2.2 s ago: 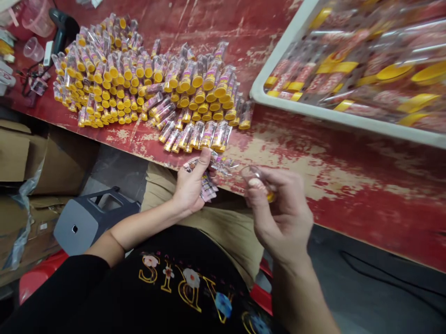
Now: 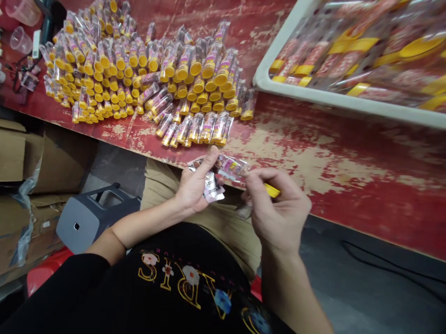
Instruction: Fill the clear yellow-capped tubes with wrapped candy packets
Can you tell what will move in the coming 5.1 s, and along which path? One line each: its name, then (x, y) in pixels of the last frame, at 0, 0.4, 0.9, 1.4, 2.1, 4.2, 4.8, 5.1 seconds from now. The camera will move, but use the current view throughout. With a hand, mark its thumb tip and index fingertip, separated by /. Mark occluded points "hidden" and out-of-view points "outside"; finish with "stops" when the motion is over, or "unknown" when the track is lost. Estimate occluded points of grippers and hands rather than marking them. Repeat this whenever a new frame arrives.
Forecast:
bunch of printed plastic wrappers: (210, 180) (213, 183) (207, 179) (209, 182) (212, 189) (198, 175) (207, 176) (206, 176)
clear yellow-capped tube: (259, 197) (274, 190) (251, 206) (274, 200) (245, 197) (236, 134) stops
clear yellow-capped tube: hidden hidden hidden hidden hidden (321, 85) (251, 174) (254, 188)
left hand: (224, 144)/(215, 162) (227, 146)/(219, 166) (219, 151)/(212, 169) (227, 159)/(216, 174) (243, 172)/(235, 170) (210, 151)/(207, 158) (226, 145)/(216, 155) (224, 143)/(215, 151)
right hand: (253, 176)/(248, 177) (280, 190)/(287, 178) (267, 180)/(249, 191) (272, 199)/(285, 189) (254, 216)/(271, 198) (286, 82)/(273, 85) (242, 162)/(244, 152) (237, 193)/(263, 171)

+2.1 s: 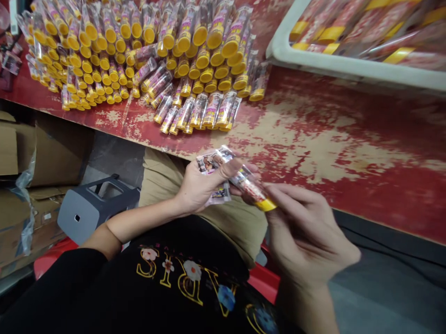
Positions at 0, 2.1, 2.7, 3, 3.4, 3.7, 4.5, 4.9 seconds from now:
bunch of printed plastic wrappers: (214, 179) (199, 164) (209, 164) (208, 165) (211, 169) (211, 170) (214, 169) (202, 171)
clear yellow-capped tube: (249, 186) (241, 116) stops
clear yellow-capped tube: hidden (356, 46) (258, 161) (261, 177) (256, 172) (261, 172) (247, 165) (230, 159)
left hand: (251, 159)/(240, 157) (212, 137)/(208, 144) (232, 128)/(219, 140) (230, 125)/(218, 137) (256, 154)/(229, 150) (262, 163)/(230, 158) (274, 186)/(238, 136) (246, 182)/(226, 134)
right hand: (258, 206)/(281, 187) (308, 46)/(290, 51) (249, 147)/(251, 137) (241, 183)/(273, 157) (250, 184)/(281, 160) (254, 187)/(288, 164) (251, 181)/(268, 168) (239, 175)/(249, 159)

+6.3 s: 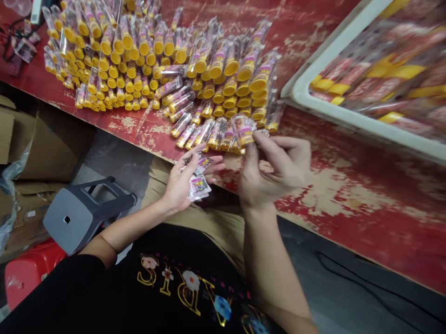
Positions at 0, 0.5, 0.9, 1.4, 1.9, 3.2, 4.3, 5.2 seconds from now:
bunch of printed plastic wrappers: (199, 178) (213, 178) (234, 182) (239, 187) (240, 193) (233, 195) (230, 196) (229, 202)
clear yellow-capped tube: hidden (394, 65) (291, 184) (356, 204) (301, 206) (310, 216) (316, 225) (299, 224)
left hand: (205, 151)/(205, 141) (230, 152)/(224, 154) (265, 163)/(242, 157) (274, 150)/(242, 161) (280, 164)/(250, 168) (263, 159)/(246, 175) (255, 171)/(253, 176) (275, 185)/(262, 189)
right hand: (242, 148)/(245, 135) (374, 58)/(399, 43) (252, 172)/(254, 173) (377, 207)/(365, 176) (284, 212)/(322, 204) (324, 230)/(337, 211) (330, 245)/(332, 226) (297, 239)/(336, 232)

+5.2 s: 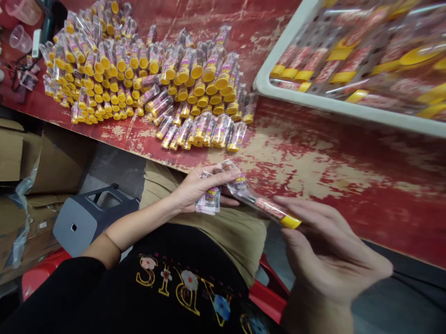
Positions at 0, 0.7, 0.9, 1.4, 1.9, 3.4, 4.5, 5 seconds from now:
bunch of printed plastic wrappers: (208, 194) (213, 194) (217, 197) (210, 191) (175, 187) (293, 203) outside (420, 288)
clear yellow-capped tube: (268, 208) (242, 185) (247, 185) (237, 175) (222, 133) hidden hidden hidden
left hand: (243, 174)/(237, 179) (255, 181)/(240, 177) (265, 194)/(244, 166) (251, 179)/(236, 149) (181, 156)/(178, 148) (390, 160)/(325, 158) unknown
right hand: (270, 222)/(292, 210) (242, 204)/(259, 187) (245, 198)/(260, 190) (239, 190)/(248, 184) (223, 141)/(221, 123) (423, 176)/(370, 172) unknown

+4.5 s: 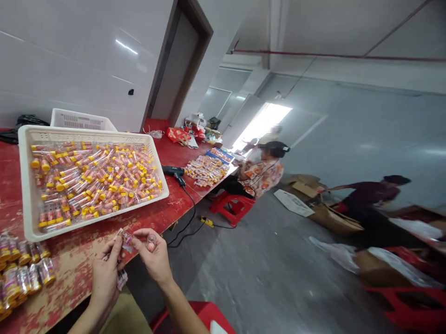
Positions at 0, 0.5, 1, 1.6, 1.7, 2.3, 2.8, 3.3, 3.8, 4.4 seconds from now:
bunch of printed plastic wrappers: (121, 272) (121, 287) (118, 290) (107, 290) (108, 281) (129, 255) (141, 252) (105, 270) (102, 274) (110, 267)
clear yellow-capped tube: (150, 245) (144, 251) (142, 255) (131, 260) (130, 261) (143, 259) (160, 243) (130, 252) (120, 251) (118, 240)
left hand: (126, 237)/(124, 242) (125, 250)/(123, 250) (123, 253)/(120, 254) (110, 252)/(105, 253) (110, 246)/(103, 251) (135, 230)/(123, 231) (148, 222)/(137, 234) (104, 232)/(109, 248) (105, 241)/(114, 241) (122, 238)/(121, 244)
right hand: (131, 239)/(132, 237) (127, 248)/(128, 244) (124, 250)/(125, 249) unknown

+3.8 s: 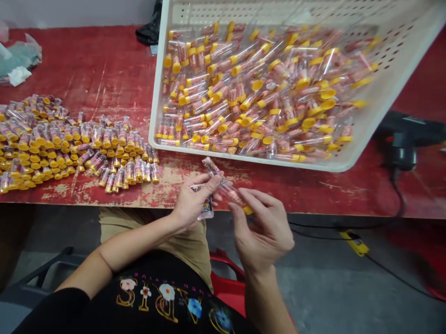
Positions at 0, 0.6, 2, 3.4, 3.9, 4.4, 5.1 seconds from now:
bunch of printed plastic wrappers: (203, 203) (218, 205) (189, 205) (128, 197) (165, 198) (165, 197) (186, 191)
clear yellow-capped tube: (235, 196) (239, 181) (214, 186) hidden hidden hidden hidden
clear yellow-capped tube: hidden hidden hidden hidden (187, 189) (192, 186) (236, 189)
left hand: (226, 175)/(225, 179) (255, 185)/(236, 188) (214, 188)/(204, 162) (137, 178)/(135, 169) (174, 177)/(166, 175) (175, 180)/(166, 176) (189, 169)/(181, 179)
right hand: (233, 207)/(243, 190) (245, 200)/(251, 178) (219, 195)/(222, 191) (165, 105)/(173, 102) (162, 188)/(168, 186) (174, 179)/(177, 182) (215, 193)/(220, 176)

